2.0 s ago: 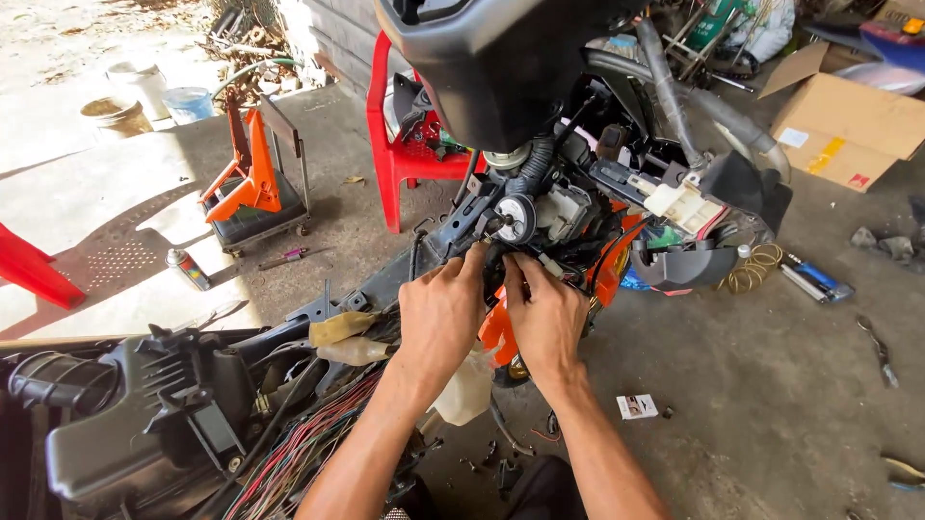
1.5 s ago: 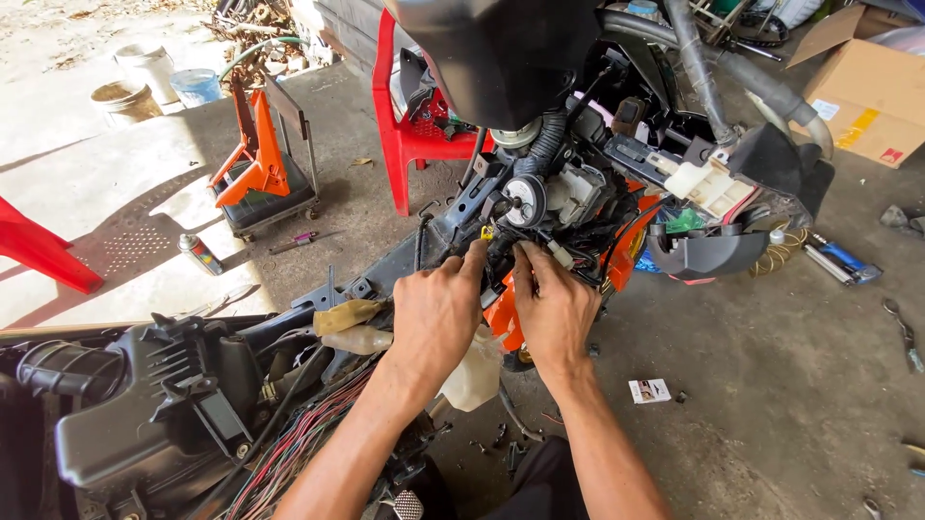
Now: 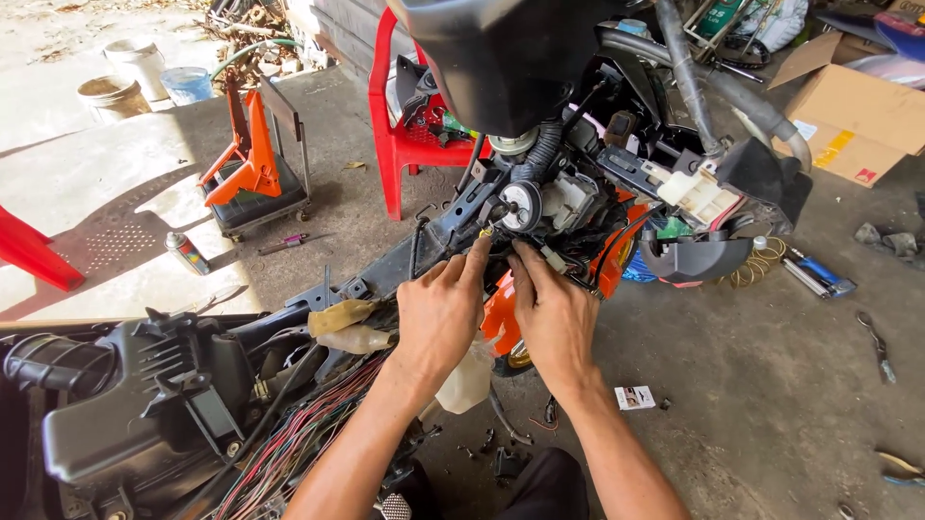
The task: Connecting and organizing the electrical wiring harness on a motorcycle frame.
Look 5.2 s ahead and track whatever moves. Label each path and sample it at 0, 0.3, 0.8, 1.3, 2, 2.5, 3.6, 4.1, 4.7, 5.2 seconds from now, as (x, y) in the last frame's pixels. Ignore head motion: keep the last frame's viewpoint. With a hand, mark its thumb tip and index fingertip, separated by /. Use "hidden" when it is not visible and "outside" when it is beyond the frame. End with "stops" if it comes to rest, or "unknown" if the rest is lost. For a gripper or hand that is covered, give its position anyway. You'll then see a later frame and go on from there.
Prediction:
multicolored wiring harness: (347, 387) (346, 383) (336, 388) (331, 388) (336, 387) (333, 388) (328, 393) (403, 349) stops
left hand: (468, 272)/(483, 243) (472, 264)/(487, 237) (455, 285)/(473, 253) (436, 290)/(446, 264) (450, 292)/(463, 264) (450, 288)/(461, 264) (446, 295)/(458, 270) (465, 264)/(469, 249) (458, 251)/(454, 253) (461, 236)/(463, 232)
right hand: (518, 259)/(513, 245) (506, 255)/(507, 236) (513, 254)/(507, 235) (470, 270)/(488, 263) (477, 272)/(485, 271) (480, 274)/(487, 269) (478, 277)/(487, 269) (479, 273)/(484, 274) (488, 276)/(490, 269) (477, 259)/(483, 262)

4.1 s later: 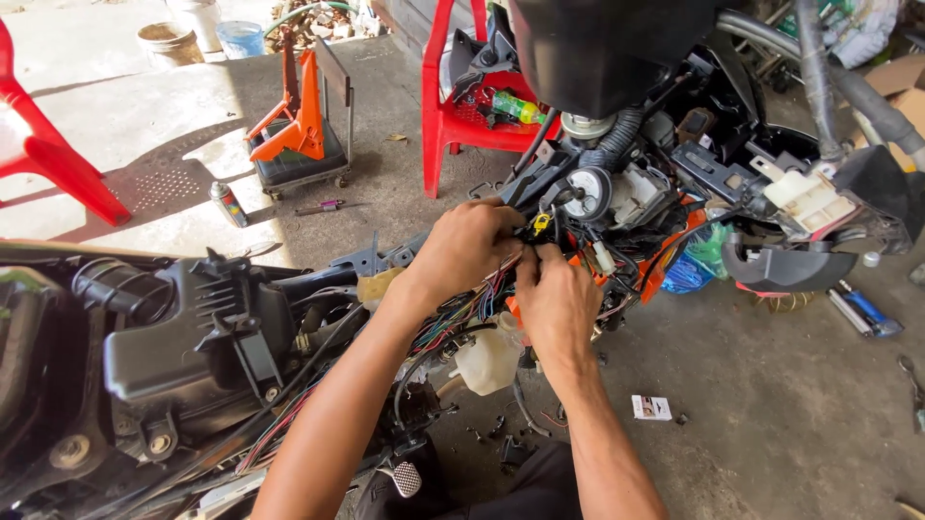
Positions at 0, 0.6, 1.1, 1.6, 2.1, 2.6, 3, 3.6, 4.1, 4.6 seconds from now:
multicolored wiring harness: (445, 321) (450, 326) (444, 322) (459, 309) (485, 296) (461, 293) (477, 292) (476, 298) (485, 298) (450, 322)
left hand: (516, 245)/(521, 231) (511, 231)/(506, 232) (513, 216)/(516, 213) (528, 226)/(529, 221) (523, 212)/(517, 213) (546, 224)/(544, 211) (538, 224)/(542, 220) (528, 221)/(525, 220) (506, 211)/(502, 180) (533, 471)/(532, 449)
right hand: (529, 256)/(532, 258) (538, 259)/(540, 254) (528, 241)/(532, 246) (538, 256)/(543, 253) (549, 265)/(541, 267) (545, 233)/(541, 254) (560, 251)/(552, 258) (556, 267)/(547, 273) (531, 255)/(527, 265) (552, 271)/(569, 291)

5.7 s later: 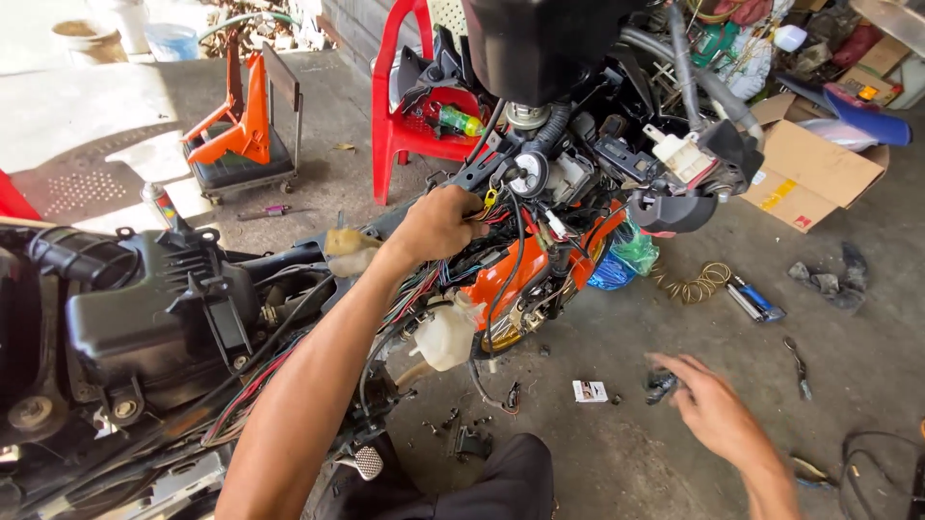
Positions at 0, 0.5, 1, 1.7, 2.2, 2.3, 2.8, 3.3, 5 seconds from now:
multicolored wiring harness: (419, 289) (428, 287) (422, 276) (430, 259) (334, 330) (375, 303) (421, 279) (413, 291) (420, 279)
crumpled black tape wad: (661, 386) (532, 421) stops
black control cable: (515, 267) (515, 267) (515, 267) (515, 267) (499, 210) (495, 197) (485, 159) (463, 154) (431, 179)
left hand: (487, 230)/(477, 222) (503, 226)/(484, 212) (484, 197)/(485, 200) (474, 185)/(477, 194) (500, 235)/(486, 187) (511, 232)/(486, 190) (481, 167)/(486, 161) (432, 146)/(430, 150) (456, 444)/(442, 443)
right hand: (683, 391)/(647, 354) (530, 282)/(529, 272) (509, 235)/(507, 237) (483, 335)/(482, 345) (529, 300)/(527, 269) (531, 244)/(533, 243) (518, 222)/(520, 214) (514, 232)/(525, 220) (510, 221)/(512, 210)

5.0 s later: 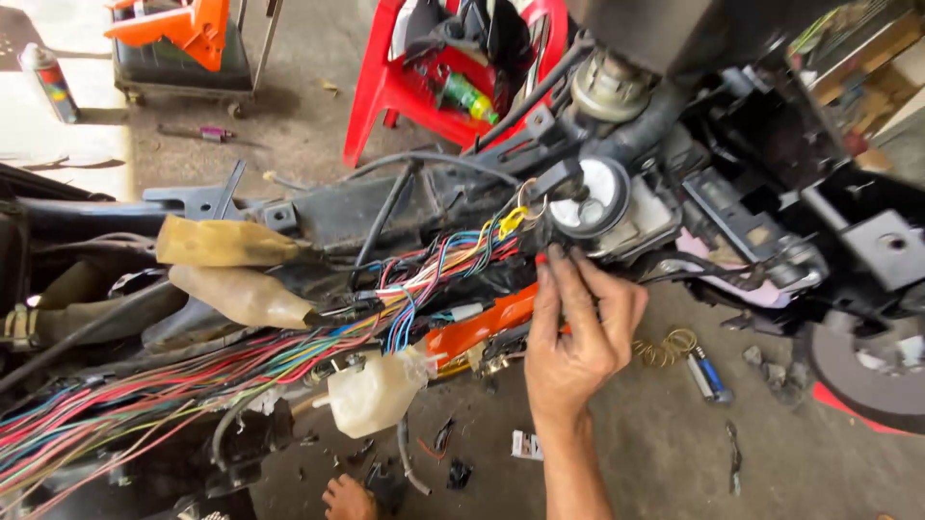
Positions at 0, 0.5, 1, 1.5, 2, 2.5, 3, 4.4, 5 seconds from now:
multicolored wiring harness: (369, 325) (373, 320) (371, 325) (268, 358) (273, 345) (275, 344) (289, 344) (445, 301) (395, 281)
steel knife blade: hidden hidden (455, 508) (546, 250) (525, 240) (541, 259) (547, 256) hidden hidden
right hand: (546, 266)/(559, 250) (556, 270)/(566, 257) (538, 253)/(574, 244) (549, 252)/(548, 253) (536, 255)/(537, 262) (544, 261)/(548, 258) (538, 274)/(539, 273) (531, 266)/(529, 261) (528, 280)/(538, 278)

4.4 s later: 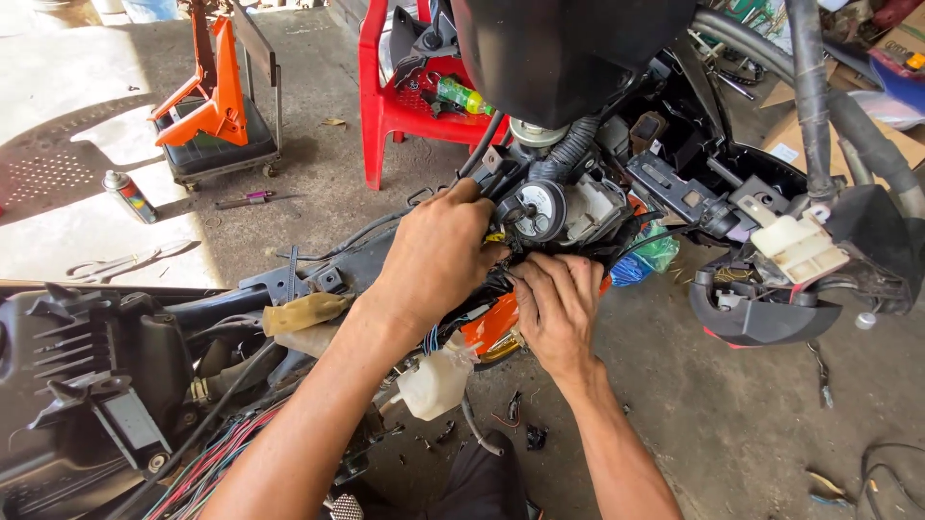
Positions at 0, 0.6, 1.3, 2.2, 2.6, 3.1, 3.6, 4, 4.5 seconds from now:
multicolored wiring harness: (455, 315) (415, 310) (417, 321) (354, 373) (353, 371) (353, 368) (349, 369) (372, 365) (366, 365)
left hand: (496, 251)/(487, 221) (491, 234)/(490, 227) (463, 231)/(477, 228) (478, 290)/(507, 254) (465, 300)/(491, 257) (453, 300)/(486, 254) (463, 295)/(494, 250) (482, 309)/(488, 261) (468, 324)/(485, 271)
right hand: (512, 274)/(511, 269) (511, 286)/(519, 282) (514, 258)/(513, 250) (529, 270)/(530, 264) (553, 257)/(553, 244) (516, 257)/(521, 241) (524, 261)/(531, 257) (524, 264)/(532, 262) (518, 271)/(529, 269)

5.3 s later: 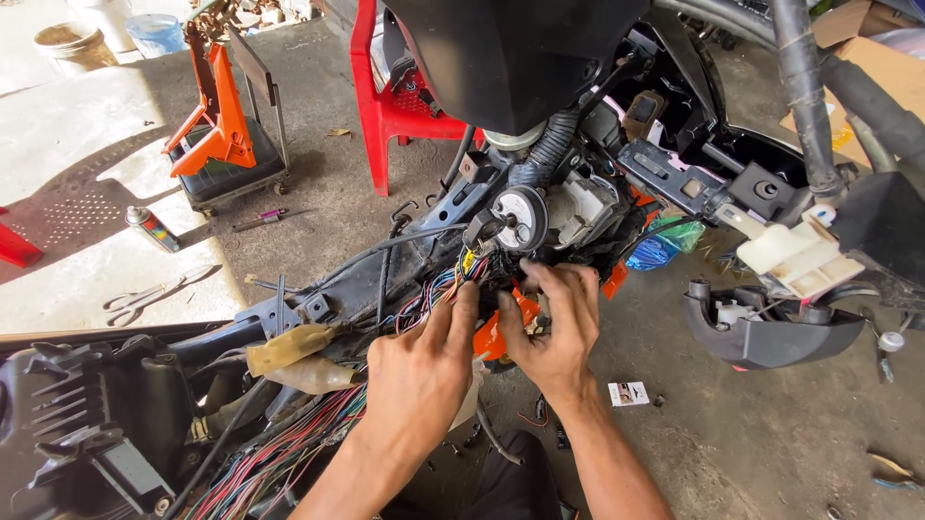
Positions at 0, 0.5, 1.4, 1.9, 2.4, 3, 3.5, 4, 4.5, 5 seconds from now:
multicolored wiring harness: (351, 397) (336, 403) (358, 390) (368, 386) (342, 390) (354, 392) (354, 395) (378, 361) (384, 355) (470, 273)
steel knife blade: hidden (477, 288) (482, 243) (486, 243) (475, 244) (455, 228) (413, 189) hidden hidden hidden
left hand: (449, 333)/(464, 283) (446, 328)/(468, 303) (473, 249)/(478, 253) (475, 250)/(475, 260) (468, 258)/(470, 260) (454, 239)/(460, 245) (464, 220)/(460, 210) (477, 507)/(471, 518) (468, 489)/(465, 474) (474, 323)/(479, 295)
right hand: (504, 291)/(525, 264) (511, 271)/(513, 262) (495, 267)/(504, 261) (511, 272)/(515, 272) (500, 265)/(506, 247) (519, 256)/(516, 264) (514, 274)/(510, 280) (516, 290)/(524, 268) (504, 290)/(482, 261) (498, 320)/(502, 275)

